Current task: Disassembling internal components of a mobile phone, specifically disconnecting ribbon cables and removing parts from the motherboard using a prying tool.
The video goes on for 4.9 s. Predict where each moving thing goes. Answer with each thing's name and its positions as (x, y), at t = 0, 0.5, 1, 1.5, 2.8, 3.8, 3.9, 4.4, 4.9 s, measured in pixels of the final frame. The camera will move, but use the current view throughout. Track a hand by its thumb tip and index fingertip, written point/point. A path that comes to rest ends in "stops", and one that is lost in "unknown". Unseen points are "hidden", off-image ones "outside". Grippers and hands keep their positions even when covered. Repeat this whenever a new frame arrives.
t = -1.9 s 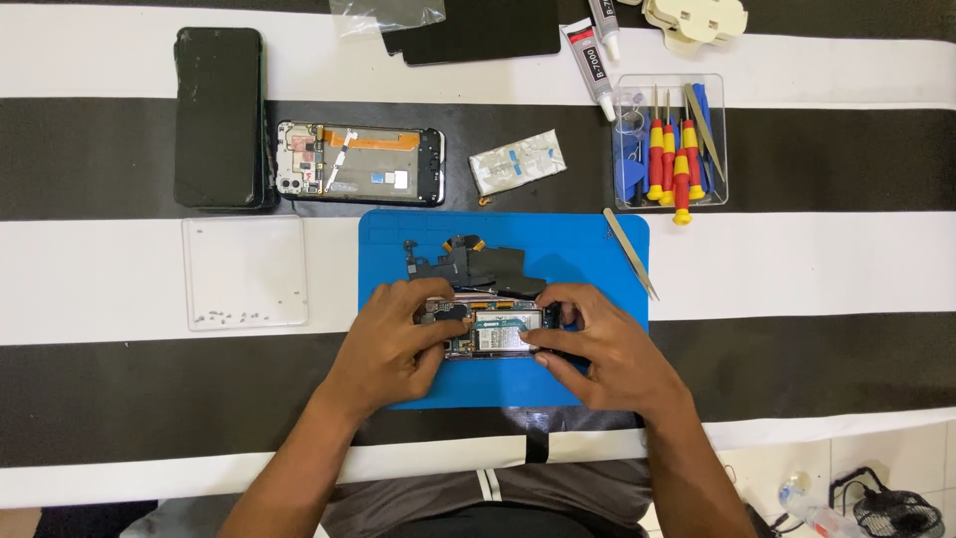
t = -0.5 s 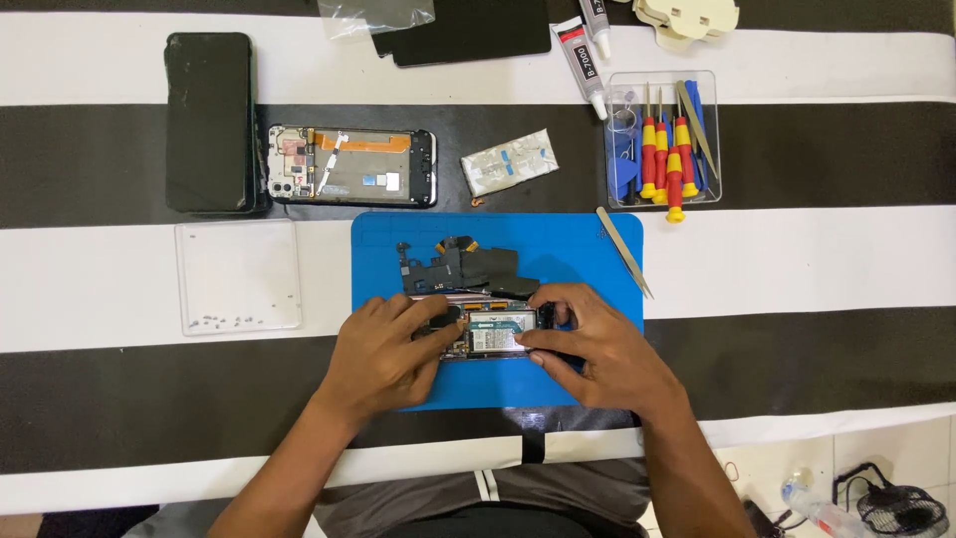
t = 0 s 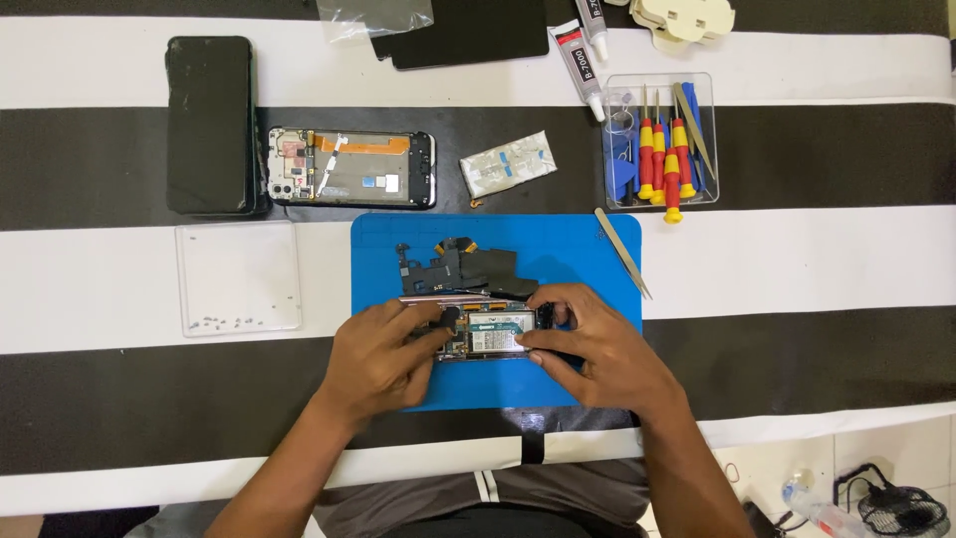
left hand: (427, 335)/(454, 340) (428, 339)/(454, 340) (428, 340)/(453, 338) (428, 345)/(457, 337) (448, 315)/(459, 320) (431, 326)/(451, 328) (426, 329)/(450, 332) (425, 339)/(453, 338) (431, 337)/(457, 335)
right hand: (532, 349)/(519, 346) (531, 348)/(517, 346) (531, 350)/(512, 338) (520, 341)/(507, 331) (516, 330)/(504, 331) (524, 327)/(511, 330) (520, 330)/(509, 330) (510, 329)/(516, 340) (511, 337)/(504, 338)

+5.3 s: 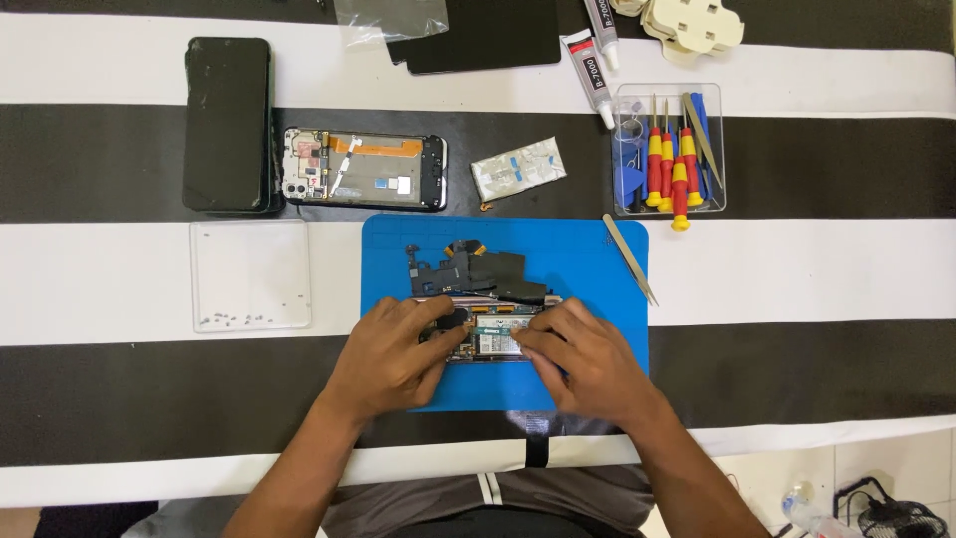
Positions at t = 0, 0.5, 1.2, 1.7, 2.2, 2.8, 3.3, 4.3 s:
teal ribbon cable: (503, 330) (511, 328) (509, 327) (508, 326) (508, 326) (511, 324) (513, 320) (515, 313)
left hand: (438, 336)/(465, 336) (436, 334)/(464, 338) (438, 330)/(463, 337) (439, 330)/(463, 336) (436, 331)/(462, 337) (441, 333)/(464, 335) (458, 349)/(485, 335) (481, 359)/(503, 335)
right hand: (524, 345)/(513, 341) (534, 352)/(522, 329) (546, 358)/(525, 342) (537, 360)/(513, 345) (547, 358)/(526, 338) (546, 354)/(530, 348) (546, 355)/(532, 343) (548, 355)/(541, 346)

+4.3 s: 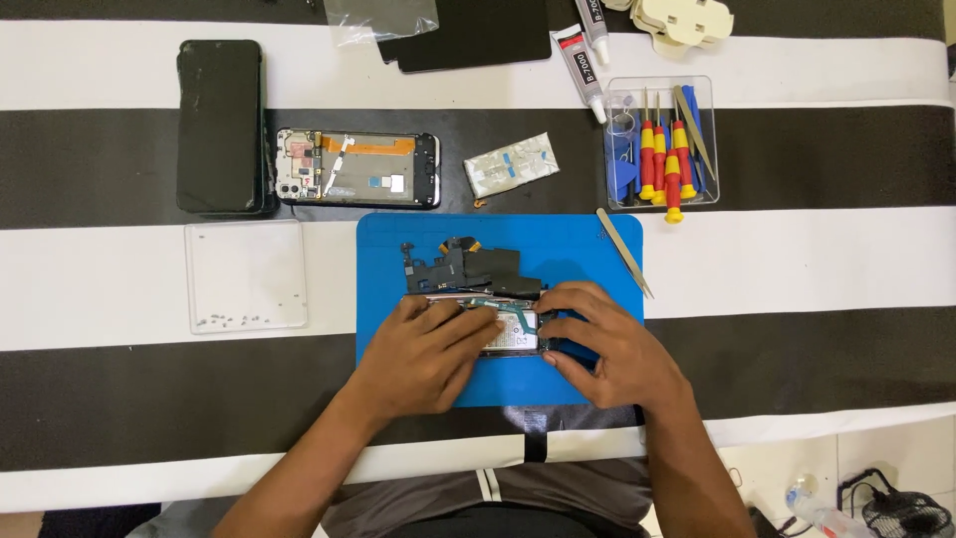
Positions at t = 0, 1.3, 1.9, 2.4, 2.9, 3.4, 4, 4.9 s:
teal ribbon cable: (511, 308) (517, 325) stops
left hand: (478, 354)/(500, 331) (501, 370)/(525, 342) stops

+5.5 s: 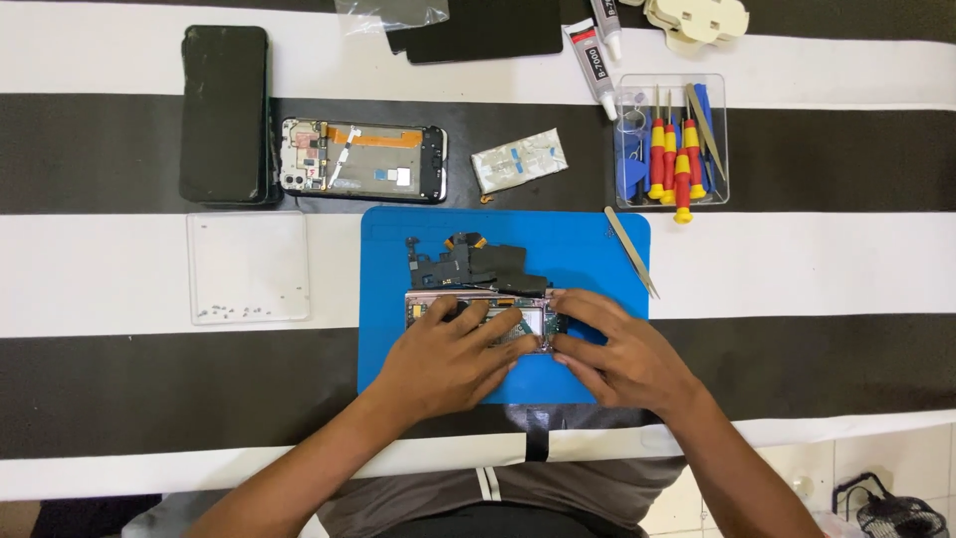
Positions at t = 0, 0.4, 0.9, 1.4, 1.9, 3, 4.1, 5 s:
teal ribbon cable: (523, 326) (523, 325) (523, 325) (521, 324) (512, 322) (501, 316) hidden hidden
left hand: (511, 366)/(534, 340) (512, 365)/(533, 340) (507, 364)/(533, 341) (504, 362)/(532, 341) (452, 338)/(472, 323) (439, 347)/(462, 328) (443, 348)/(470, 323) (440, 352)/(469, 325)
right hand: (556, 355)/(546, 346) (552, 356)/(542, 343) (551, 353)/(545, 339) (552, 350)/(542, 339) (541, 353)/(537, 344) (501, 331)/(479, 328) stops

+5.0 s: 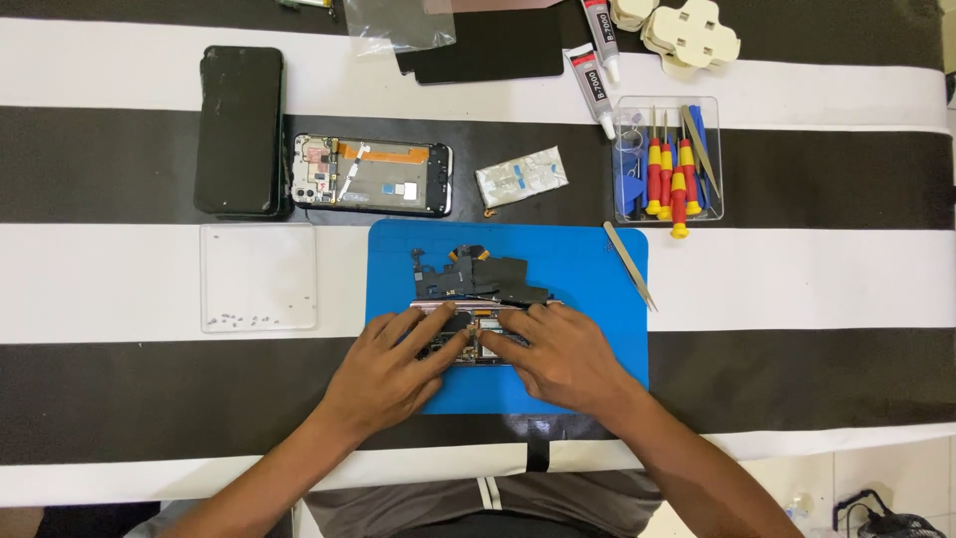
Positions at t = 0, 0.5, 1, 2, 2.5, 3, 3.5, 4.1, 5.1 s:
left hand: (444, 361)/(473, 334) (442, 359)/(478, 330) (443, 362)/(478, 332) (435, 364)/(471, 330) (434, 363)/(471, 330) (434, 363)/(469, 332) (445, 363)/(476, 331) (456, 356)/(476, 332) (462, 366)/(467, 336)
right hand: (504, 344)/(481, 338) (504, 345)/(479, 338) (503, 344)/(479, 337) (496, 343)/(475, 336) (498, 343)/(474, 333) (497, 340)/(469, 333) (530, 323)/(508, 317) (545, 332)/(536, 296) (503, 327)/(505, 322)

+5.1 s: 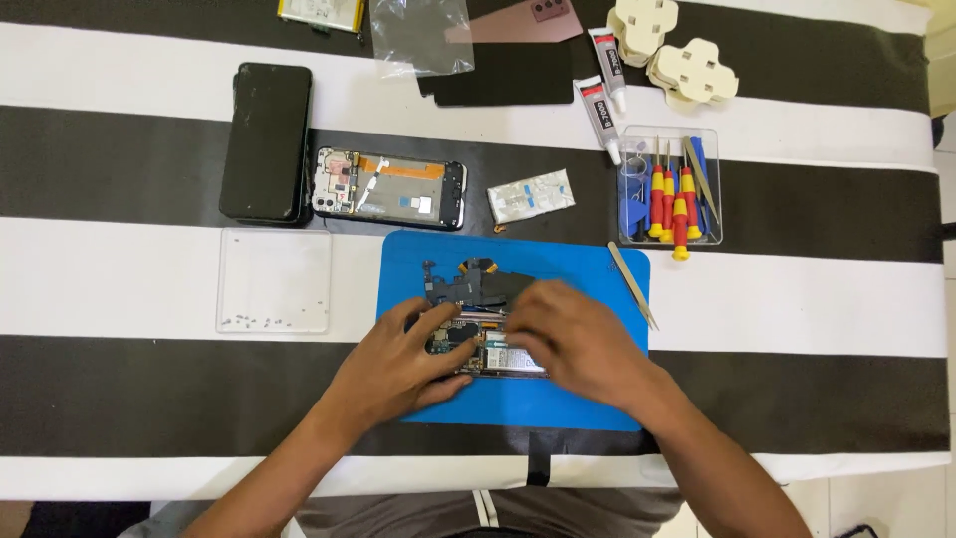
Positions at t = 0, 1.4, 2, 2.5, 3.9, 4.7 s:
metal tweezers: (632, 284) (632, 284) (632, 284) (630, 282) (521, 328) (522, 326)
right hand: (511, 339)/(512, 334) (496, 353)/(482, 350) (500, 352)/(481, 348) (622, 306)/(642, 295) (495, 329)/(492, 334) (502, 324)/(494, 330)

